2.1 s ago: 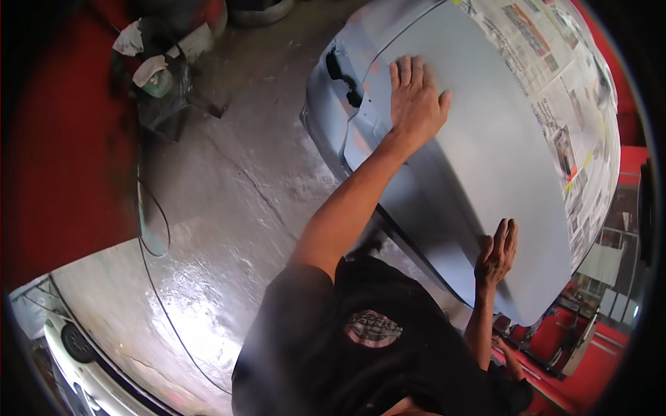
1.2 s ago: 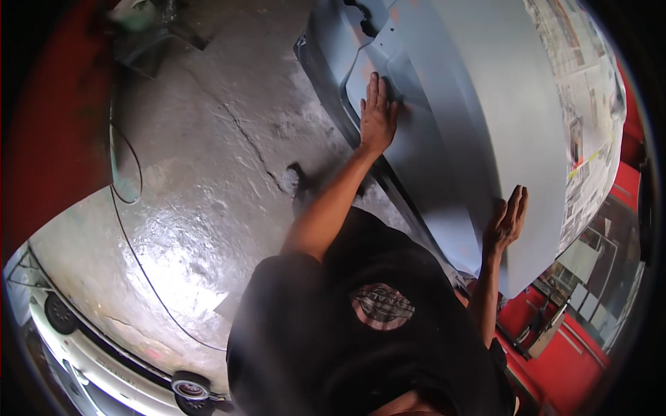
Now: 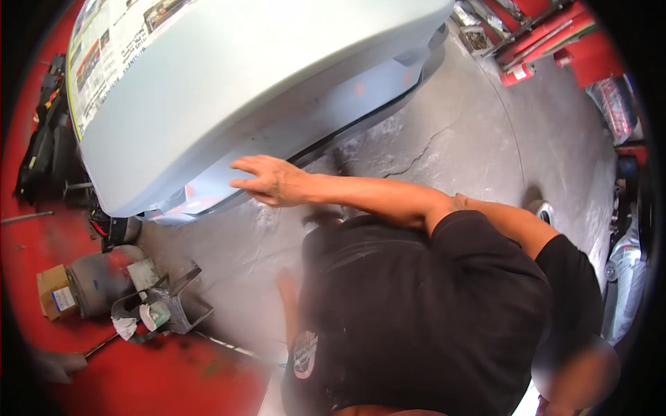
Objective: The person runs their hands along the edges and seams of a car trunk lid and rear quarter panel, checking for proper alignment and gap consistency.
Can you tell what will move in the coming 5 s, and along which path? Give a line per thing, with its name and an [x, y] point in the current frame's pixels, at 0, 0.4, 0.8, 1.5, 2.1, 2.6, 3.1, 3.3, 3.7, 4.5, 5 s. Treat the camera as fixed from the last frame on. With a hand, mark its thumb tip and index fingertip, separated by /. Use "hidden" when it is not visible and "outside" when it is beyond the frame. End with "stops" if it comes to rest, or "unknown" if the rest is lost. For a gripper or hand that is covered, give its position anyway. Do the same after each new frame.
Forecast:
left hand: [291, 274]/[285, 270] [284, 252]/[281, 248] [284, 197]/[281, 188] [458, 48]/[461, 56] [584, 31]/[585, 43] [580, 35]/[588, 46] [588, 47]/[593, 53] stops
right hand: [249, 195]/[231, 186] [320, 193]/[313, 186] [340, 193]/[339, 185] [391, 70]/[384, 62] [403, 66]/[400, 47] unknown

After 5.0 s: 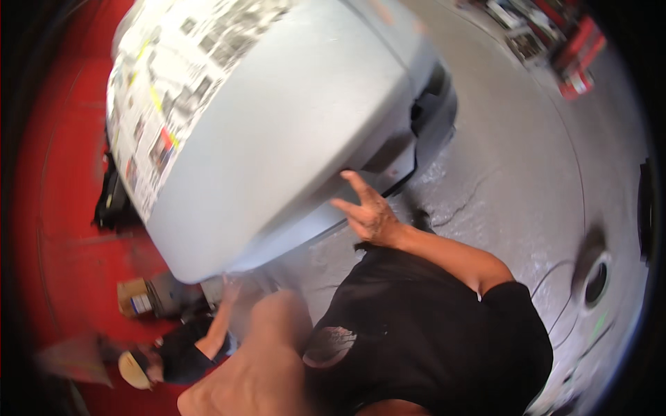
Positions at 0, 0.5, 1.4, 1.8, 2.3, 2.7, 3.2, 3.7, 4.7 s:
left hand: outside [342, 261]/[331, 253] [281, 298]/[282, 293] [246, 292]/[246, 288] [218, 275]/[210, 269] [209, 271]/[199, 266] [184, 272]/[179, 266] [177, 261]/[172, 257] [240, 285]/[234, 278]
right hand: [352, 217]/[336, 205] [366, 203]/[350, 193] [263, 217]/[245, 211] [233, 229]/[225, 220] [230, 250]/[216, 245] [222, 258]/[209, 255] [202, 263]/[192, 259] [194, 264]/[191, 257] [193, 266]/[189, 263]

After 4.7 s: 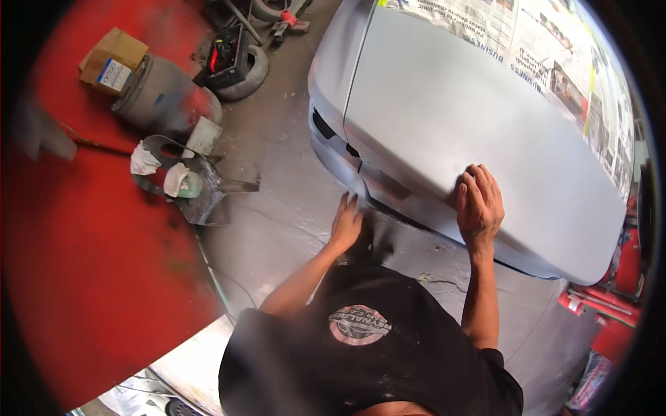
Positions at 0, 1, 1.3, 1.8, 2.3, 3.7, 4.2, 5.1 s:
left hand: [359, 213]/[354, 195] [342, 39]/[337, 33] [350, 93]/[340, 69] [330, 72]/[324, 58] [343, 117]/[323, 88] [332, 108]/[327, 84] [337, 172]/[336, 177] [365, 185]/[362, 188]
right hand: [466, 183]/[467, 174] [419, 164]/[446, 149] [418, 165]/[447, 150] [422, 164]/[448, 149] [418, 159]/[449, 148] [363, 260]/[372, 257] [356, 308]/[361, 306] [350, 342]/[349, 340]

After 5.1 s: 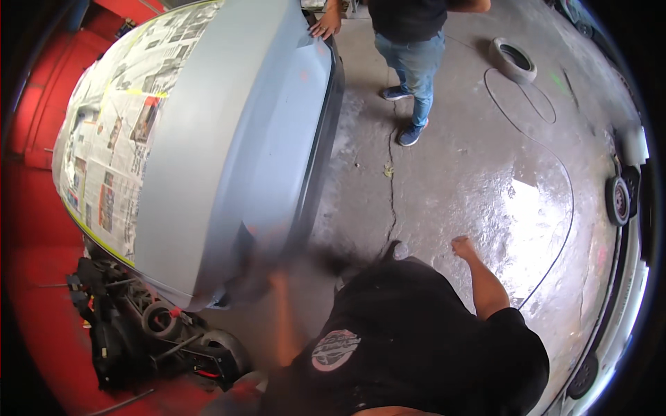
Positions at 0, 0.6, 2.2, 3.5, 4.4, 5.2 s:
left hand: [277, 260]/[282, 262] [243, 150]/[239, 140] [244, 174]/[216, 167] [402, 304]/[404, 301] [456, 325]/[456, 324] [447, 355]/[443, 354]
right hand: [449, 245]/[449, 245] [434, 220]/[434, 221] [420, 156]/[424, 160] [246, 168]/[210, 157] [458, 212]/[449, 208] [466, 320]/[451, 323]

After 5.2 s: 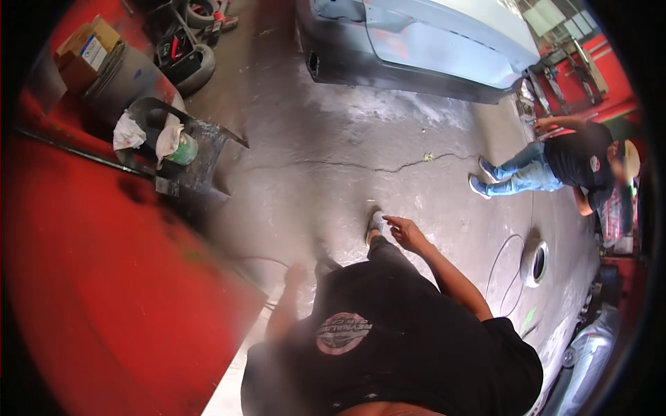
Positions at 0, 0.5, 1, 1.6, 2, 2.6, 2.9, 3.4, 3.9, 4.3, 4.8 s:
left hand: [305, 265]/[302, 263] [311, 251]/[308, 251] [373, 269]/[366, 268] [432, 264]/[426, 261] [499, 259]/[494, 257] [481, 262]/[473, 261] [511, 271]/[505, 269] [484, 284]/[477, 284] [485, 275]/[478, 277] [462, 288]/[459, 288] [474, 294]/[472, 293]
right hand: [395, 231]/[385, 217] [424, 298]/[421, 289] [437, 311]/[444, 299] [442, 325]/[445, 317] [491, 325]/[492, 321] [518, 293]/[518, 288] [526, 280]/[525, 274] [522, 272]/[519, 264] [515, 275]/[512, 268] [514, 270]/[510, 264] [521, 261]/[516, 257]

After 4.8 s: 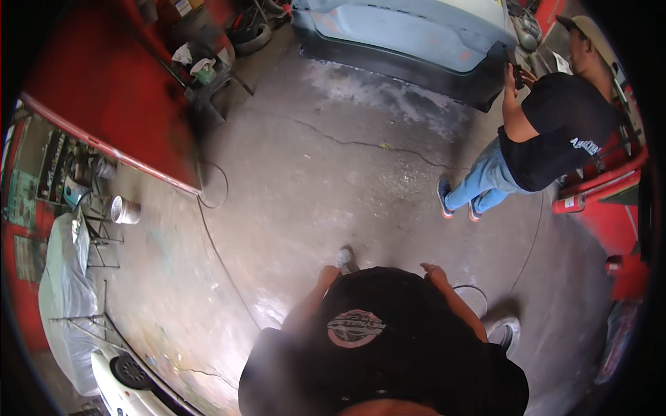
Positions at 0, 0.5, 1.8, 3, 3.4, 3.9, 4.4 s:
left hand: [339, 275]/[337, 272] [340, 274]/[338, 274] [290, 227]/[292, 229] [373, 172]/[371, 177] [399, 158]/[394, 162] [476, 93]/[476, 104] [485, 72]/[487, 81]
right hand: [427, 274]/[421, 264] [427, 274]/[419, 266] [380, 219]/[371, 210] [452, 205]/[451, 196] [467, 177]/[464, 172] [508, 121]/[506, 121] [514, 82]/[511, 87]

